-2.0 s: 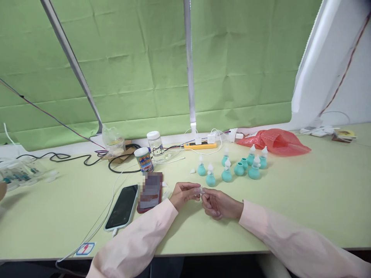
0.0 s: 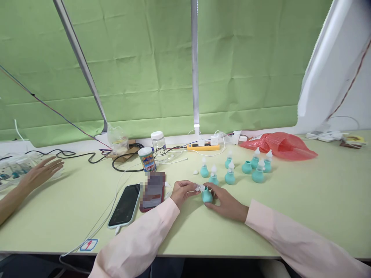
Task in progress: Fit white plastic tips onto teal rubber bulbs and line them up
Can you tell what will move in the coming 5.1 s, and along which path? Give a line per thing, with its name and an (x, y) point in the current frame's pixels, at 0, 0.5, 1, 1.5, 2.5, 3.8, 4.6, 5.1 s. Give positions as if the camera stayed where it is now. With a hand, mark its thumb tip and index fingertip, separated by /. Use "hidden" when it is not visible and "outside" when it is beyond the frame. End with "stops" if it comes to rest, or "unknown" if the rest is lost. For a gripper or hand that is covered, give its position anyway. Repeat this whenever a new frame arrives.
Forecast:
teal rubber bulb: (207, 196) (215, 196) (215, 197) (216, 198) (221, 192) (219, 197) (218, 201) (221, 194)
clear plastic nozzle: (200, 188) (203, 192) (204, 193) (205, 196) (211, 180) (207, 192) (208, 198) (210, 190)
white plastic tip: (195, 172) (195, 172) (195, 172) (195, 172) (195, 172) (201, 189) (203, 196) (205, 188)
left hand: (197, 185)/(197, 187) (204, 191)/(204, 195) (206, 195)/(205, 199) (209, 198)/(208, 203) (196, 190)/(200, 184) (203, 193)/(203, 186) (205, 201)/(203, 197) (206, 192)/(206, 185)
right hand: (209, 205)/(203, 188) (214, 199)/(209, 194) (214, 199)/(211, 197) (214, 206)/(214, 204) (213, 185)/(211, 190) (212, 198)/(210, 196) (212, 204)/(212, 204) (211, 197)/(210, 196)

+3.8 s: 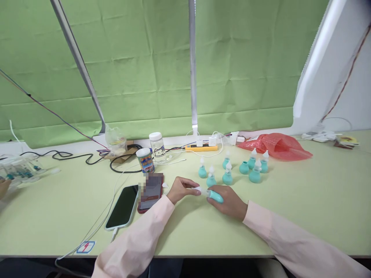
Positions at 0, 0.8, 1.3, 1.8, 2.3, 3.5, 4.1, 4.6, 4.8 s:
teal rubber bulb: (216, 197) (215, 201) (218, 195) (235, 178) (247, 179) stops
clear plastic nozzle: (205, 192) (205, 198) (207, 191) (239, 170) (248, 169) (246, 172) stops
white plastic tip: (198, 189) (201, 196) (202, 188) (241, 165) (249, 165) stops
clear plastic nozzle: (167, 195) (167, 195) (167, 195) (167, 195) (168, 190) (191, 194) (198, 194) stops
left hand: (201, 194)/(200, 187) (203, 201)/(201, 197) (203, 193)/(203, 185) (165, 182)/(172, 179) (164, 185)/(170, 183) (190, 196)/(190, 191) (199, 201)/(199, 194) (199, 199)/(200, 193) (200, 196)/(198, 191)
right hand: (210, 198)/(208, 196) (210, 204)/(210, 205) (209, 197)/(207, 196) (235, 173)/(239, 175) (243, 170)/(246, 166) (203, 197)/(199, 199) (204, 195)/(201, 196) (204, 194)/(200, 191) (204, 195)/(200, 190)

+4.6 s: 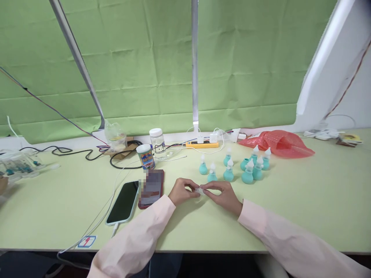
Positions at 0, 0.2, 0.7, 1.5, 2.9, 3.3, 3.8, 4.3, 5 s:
teal rubber bulb: (245, 164) (245, 164) (245, 164) (245, 164) (244, 165) (244, 152) (207, 197) (211, 198) (213, 195)
clear plastic nozzle: (199, 191) (200, 190) (202, 187) (205, 189) (200, 189) (197, 186) (190, 180) (200, 184) (202, 189)
left hand: (200, 196)/(201, 190) (201, 193)/(200, 188) (203, 193)/(201, 187) (206, 195)/(206, 185) (203, 194)/(202, 188) (200, 190)/(199, 185) (195, 181)/(191, 175) (199, 184)/(199, 179) (204, 191)/(205, 195)
right hand: (206, 191)/(202, 188) (205, 192)/(202, 187) (207, 185)/(206, 181) (204, 186)/(205, 199) (246, 160)/(242, 160) (247, 152)/(243, 150) (209, 200)/(203, 189) (206, 202)/(206, 198) (211, 197)/(212, 199)

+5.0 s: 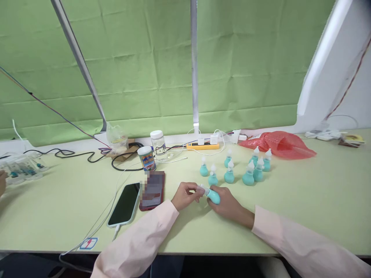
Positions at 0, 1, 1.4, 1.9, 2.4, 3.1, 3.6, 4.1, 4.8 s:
clear plastic nozzle: (202, 190) (202, 193) (204, 194) (208, 184) (204, 189) stops
white plastic tip: hidden (179, 184) (179, 184) (189, 185) (198, 185) stops
left hand: (205, 192)/(205, 196) (206, 196)/(206, 202) (207, 197)/(207, 202) (186, 182)/(188, 177) (197, 183)/(198, 179) (196, 182)/(194, 184) (197, 183)/(195, 185) (196, 179)/(199, 180) (196, 180)/(203, 184)
right hand: (212, 199)/(212, 200) (213, 208)/(212, 208) (212, 212)/(208, 209) (209, 194)/(207, 195) (206, 195)/(211, 198) (205, 194)/(209, 199) (206, 194)/(210, 198) (200, 194)/(202, 196) (204, 191)/(204, 198)

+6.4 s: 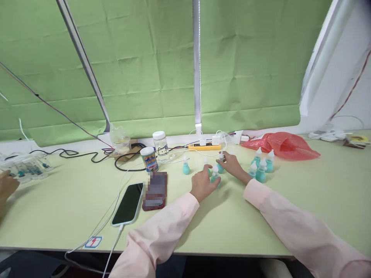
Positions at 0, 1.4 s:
teal bulb with white tip: (214, 177) (202, 189)
left hand: (218, 177)/(211, 169) (205, 190)/(208, 186)
right hand: (218, 160)/(219, 155) (210, 183)/(209, 185)

